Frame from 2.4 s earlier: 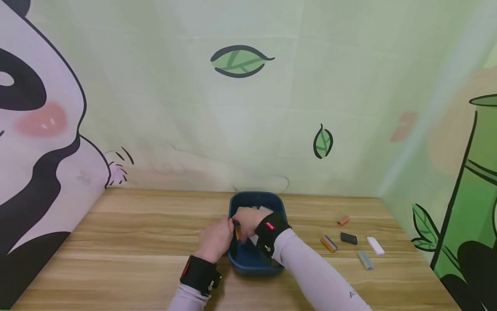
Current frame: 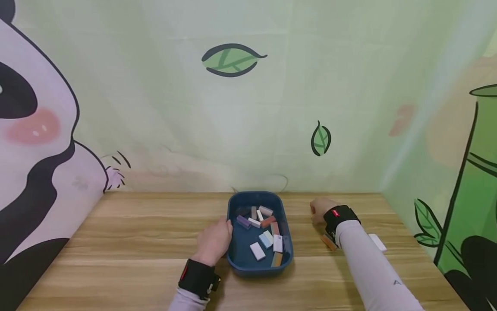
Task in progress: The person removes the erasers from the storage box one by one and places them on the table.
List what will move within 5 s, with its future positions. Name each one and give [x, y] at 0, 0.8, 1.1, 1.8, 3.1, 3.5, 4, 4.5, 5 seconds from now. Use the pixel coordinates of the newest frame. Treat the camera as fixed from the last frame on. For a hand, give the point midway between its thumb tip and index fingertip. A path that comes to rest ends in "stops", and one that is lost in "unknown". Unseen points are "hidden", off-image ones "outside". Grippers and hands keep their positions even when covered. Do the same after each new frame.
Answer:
wide white eraser: [257, 251] [257, 251] [257, 251] [257, 251] hidden hidden hidden [363, 218] [363, 228]
right hand: [307, 213] [303, 200] [292, 190] [249, 234] [251, 241] [256, 220] [305, 194] [346, 209] [349, 219]

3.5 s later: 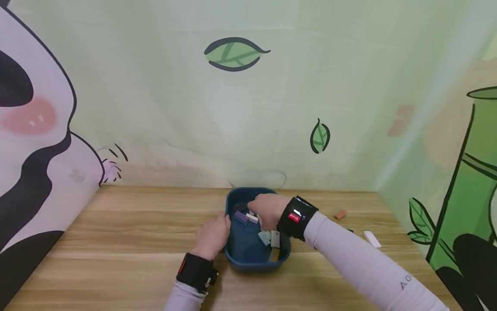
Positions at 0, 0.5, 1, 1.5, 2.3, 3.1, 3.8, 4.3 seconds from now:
wide white eraser: hidden hidden [360, 215] [359, 225] stops
right hand: [254, 216] [304, 191] [343, 207] [345, 216] [337, 204] [261, 209] [258, 234] [255, 232]

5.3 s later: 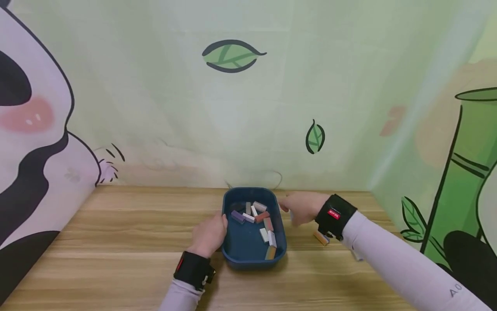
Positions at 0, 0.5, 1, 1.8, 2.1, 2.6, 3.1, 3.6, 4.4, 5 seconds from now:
purple eraser: [238, 217] [238, 217] [238, 217] [238, 217] [238, 217] [236, 215] [238, 212] [283, 184] hidden hidden
right hand: [283, 214] [307, 242] [308, 250] [261, 213] [239, 208] [236, 211] [237, 209] [278, 186] [314, 201] [314, 192]

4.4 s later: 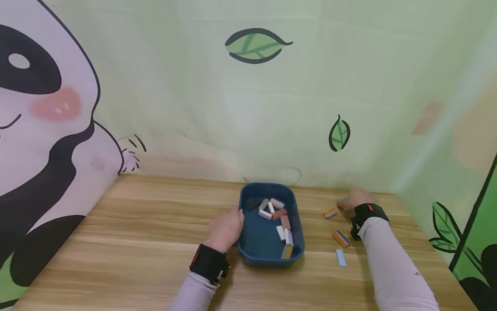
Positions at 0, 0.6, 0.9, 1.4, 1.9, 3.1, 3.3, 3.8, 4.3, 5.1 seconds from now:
orange and gray eraser: [287, 251] [287, 251] [287, 251] [287, 251] [285, 252] [341, 232] [366, 242] [381, 276] [377, 283] [378, 288]
left hand: [237, 210] [238, 210] [238, 209] [238, 210] [238, 210] [239, 210] [239, 211] [239, 210] [240, 211] [255, 196]
right hand: [333, 201] [334, 191] [326, 181] [287, 205] [279, 245] [328, 229] [347, 239] [361, 272] [360, 275] [354, 259]

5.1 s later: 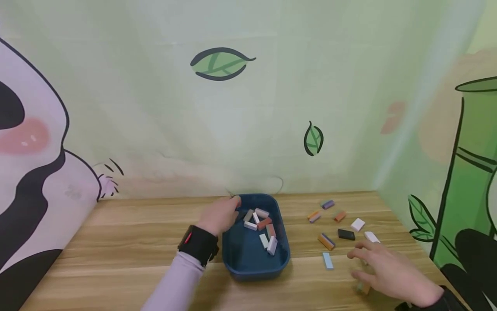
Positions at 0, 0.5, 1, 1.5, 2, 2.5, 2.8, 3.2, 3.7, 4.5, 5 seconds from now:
gray-brown eraser: [248, 215] hidden hidden hidden [240, 205] [178, 217] [163, 237] [157, 244] stops
left hand: [237, 207] [251, 211] [252, 212] [252, 213] [240, 202] [184, 213] [169, 231] [164, 238] [162, 240] [162, 237] [186, 214]
right hand: [338, 261] [321, 262] [309, 272] [306, 276] [297, 281] [297, 274] [290, 256] [283, 225] [278, 220] stops

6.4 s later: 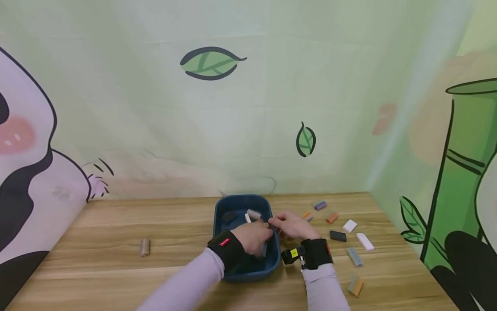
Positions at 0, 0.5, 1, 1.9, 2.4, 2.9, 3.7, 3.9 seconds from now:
white eraser in printed sleeve: [263, 250] [261, 244] [258, 239] [180, 232] [134, 240] [113, 254] stops
left hand: [261, 241] [260, 241] [256, 237] [189, 227] [146, 232] [125, 245] stops

